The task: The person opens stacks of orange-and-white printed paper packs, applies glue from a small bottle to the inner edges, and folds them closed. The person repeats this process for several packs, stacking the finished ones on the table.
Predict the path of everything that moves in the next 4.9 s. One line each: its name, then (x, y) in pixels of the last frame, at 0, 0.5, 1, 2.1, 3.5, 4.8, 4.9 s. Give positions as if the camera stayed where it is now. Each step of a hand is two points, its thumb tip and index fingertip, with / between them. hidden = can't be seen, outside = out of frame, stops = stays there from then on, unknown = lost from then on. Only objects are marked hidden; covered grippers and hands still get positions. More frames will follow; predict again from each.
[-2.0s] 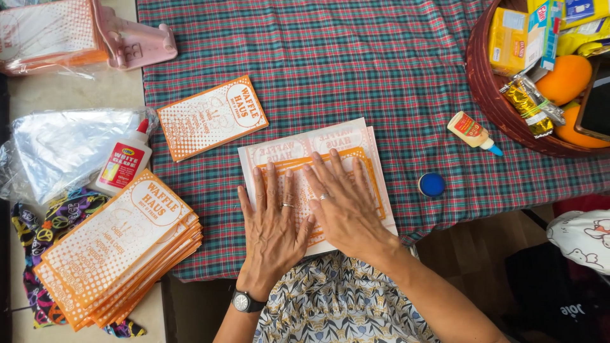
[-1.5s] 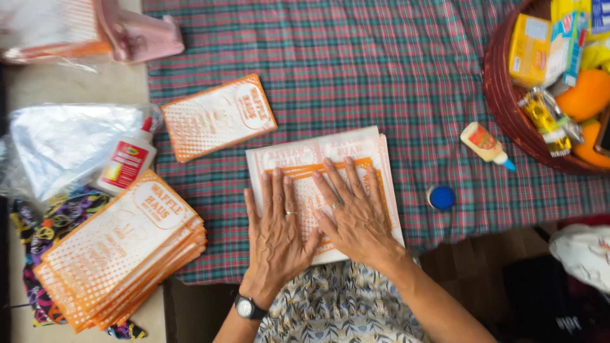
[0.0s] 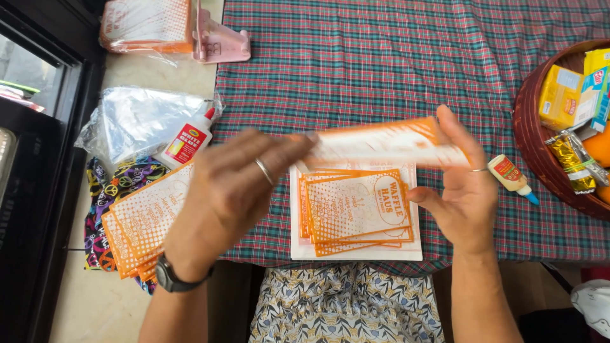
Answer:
single orange-and-white Waffle Haus paper pack: (383, 146) (367, 199) (371, 203) (333, 225) (340, 223) (250, 136) (250, 136)
small stack of orange-and-white paper packs: (356, 210) (356, 210) (356, 210) (356, 210) (356, 210) (345, 236) (343, 241)
left hand: (283, 151)/(322, 145) (313, 192)/(317, 175) (311, 192)/(322, 183) (276, 211)/(279, 209) (278, 209)/(284, 206) (365, 256)/(372, 254) (358, 261)/(361, 249)
right hand: (407, 192)/(453, 117) (429, 184)/(432, 182) (424, 183)/(436, 176) (386, 210)/(396, 188) (400, 202)/(418, 157) (349, 231)/(362, 206) (353, 244)/(368, 224)

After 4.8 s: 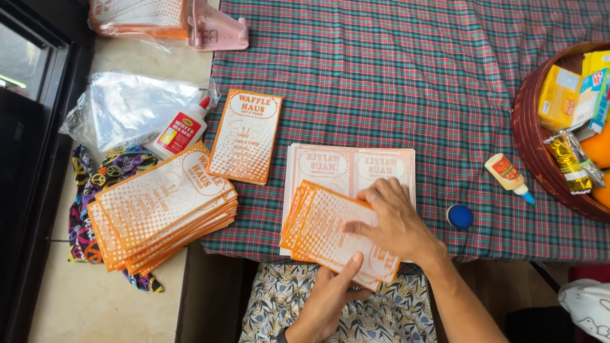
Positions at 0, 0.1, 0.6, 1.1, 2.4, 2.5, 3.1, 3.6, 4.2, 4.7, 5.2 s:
single orange-and-white Waffle Haus paper pack: (246, 135) (246, 135) (246, 135) (246, 135) (246, 135) (246, 135) (246, 135) (254, 130) (345, 141) (347, 200) (348, 201)
small stack of orange-and-white paper packs: (338, 234) (337, 241) (381, 234) (355, 213) (141, 206) (147, 197) (160, 197) (145, 206) (139, 209) stops
left hand: (359, 256)/(366, 253) (352, 260)/(354, 248) (332, 243)/(336, 207) (346, 238)/(307, 184) (113, 219)/(86, 201) (130, 201)/(98, 176) (150, 220)/(114, 196) (119, 229)/(60, 232) (247, 191)/(251, 178) (320, 203)/(278, 179) (318, 208)/(292, 185)
right hand: (343, 230)/(357, 204) (348, 243)/(363, 223) (374, 237)/(375, 193) (356, 242)/(386, 157) (174, 175)/(157, 173) (170, 173)/(148, 166) (176, 228)/(153, 183) (266, 124)/(273, 83) (378, 121)/(392, 95) (380, 204)/(413, 183) (379, 204)/(415, 186)

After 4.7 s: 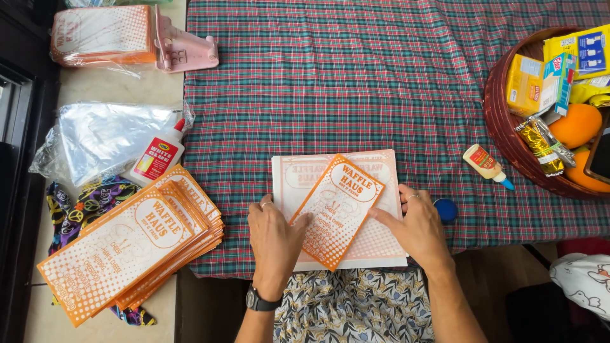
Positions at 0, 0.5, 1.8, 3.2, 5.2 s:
single orange-and-white Waffle Haus paper pack: (337, 212) (339, 212) (273, 216) (30, 318) (68, 294)
thick stack of orange-and-white paper packs: (140, 246) (140, 246) (140, 246) (142, 248) (308, 140)
stack of pale unfolded printed sheets: (338, 210) (345, 211) (285, 209) (87, 296) (92, 239)
left hand: (311, 218)/(267, 198) (309, 223)/(281, 204) (215, 258)/(197, 258) outside/(56, 342) (87, 330)/outside
right hand: (370, 212)/(400, 187) (370, 212)/(403, 190) (298, 205)/(291, 173) (155, 252)/(142, 215) (321, 154)/(331, 118)

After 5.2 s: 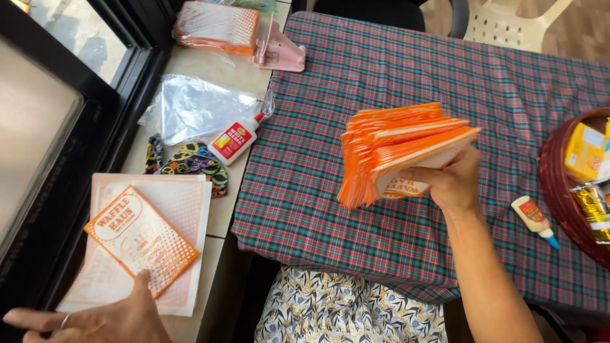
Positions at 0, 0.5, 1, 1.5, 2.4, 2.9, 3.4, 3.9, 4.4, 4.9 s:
thick stack of orange-and-white paper packs: (400, 154) (446, 168) (444, 172) (457, 138) (434, 151) (422, 137) (439, 153) (446, 160) (425, 157) (421, 151)
left hand: (149, 272)/(19, 316) (323, 224)/(274, 174) (421, 206)/(383, 137) (417, 158)/(399, 148) (412, 166)/(414, 140) (415, 174)/(418, 144) (361, 158)/(342, 133) (405, 158)/(375, 150) (438, 192)/(445, 165) (430, 192)/(443, 158)
right hand: (402, 171)/(419, 142) (431, 181)/(449, 155) (407, 194)/(434, 152) (447, 156)/(454, 135) (415, 158)/(424, 130) (413, 166)/(427, 137) (461, 168)/(471, 129) (468, 180)/(468, 173) (470, 183)/(475, 173) (475, 205)/(493, 187)

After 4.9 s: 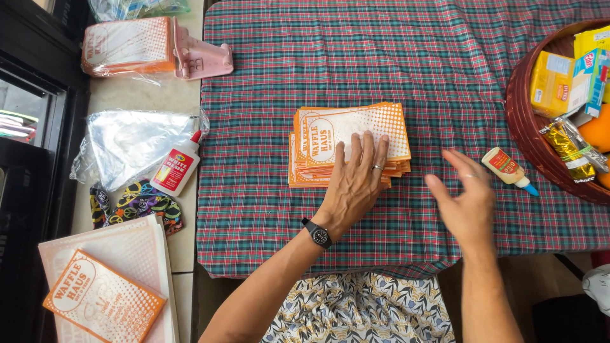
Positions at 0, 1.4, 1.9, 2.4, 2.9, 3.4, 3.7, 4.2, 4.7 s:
thick stack of orange-and-white paper packs: (350, 144) (341, 130) (345, 134) (343, 133) (344, 133) (344, 127) stops
left hand: (382, 175)/(384, 139) (357, 175)/(360, 129) (351, 161)/(364, 134) (366, 166)/(380, 132) (364, 167)/(380, 137) (361, 162)/(379, 135) (358, 166)/(372, 136) (360, 164)/(369, 142) (364, 170)/(367, 156)
right hand: (430, 178)/(446, 154) (380, 185)/(379, 177) (373, 185)/(372, 179) (371, 186)/(372, 179) (373, 185)/(372, 179) (373, 183)/(372, 178) (379, 170)/(377, 164) (393, 167)/(391, 161) (437, 181)/(437, 173)

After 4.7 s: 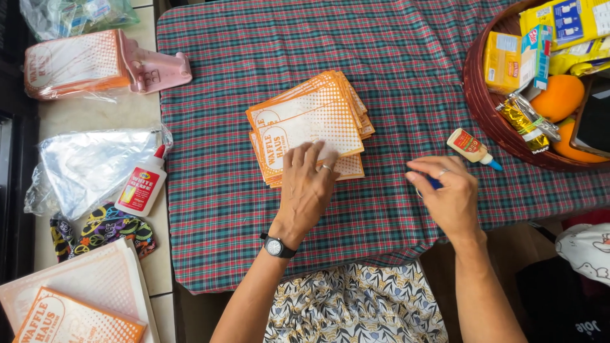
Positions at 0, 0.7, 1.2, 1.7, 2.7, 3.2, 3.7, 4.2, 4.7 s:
orange-and-white paper pack with white inside: hidden hidden hidden (317, 182) (324, 196) (320, 196) (318, 196) (319, 199) (318, 224)
left hand: (335, 170)/(335, 156) (331, 165)/(331, 171) (332, 177)/(331, 181) (331, 209)/(337, 194) (341, 209)/(339, 209) (344, 215)/(351, 203) (360, 206)/(351, 198) (362, 221)/(349, 197) (359, 241)/(342, 226)
right hand: (406, 173)/(405, 165) (361, 182)/(359, 182) (390, 178)/(385, 171) (427, 191)/(434, 175) (386, 210)/(367, 208) (380, 208)/(360, 195) (373, 222)/(370, 223) (373, 225)/(369, 209) (458, 162)/(477, 131)

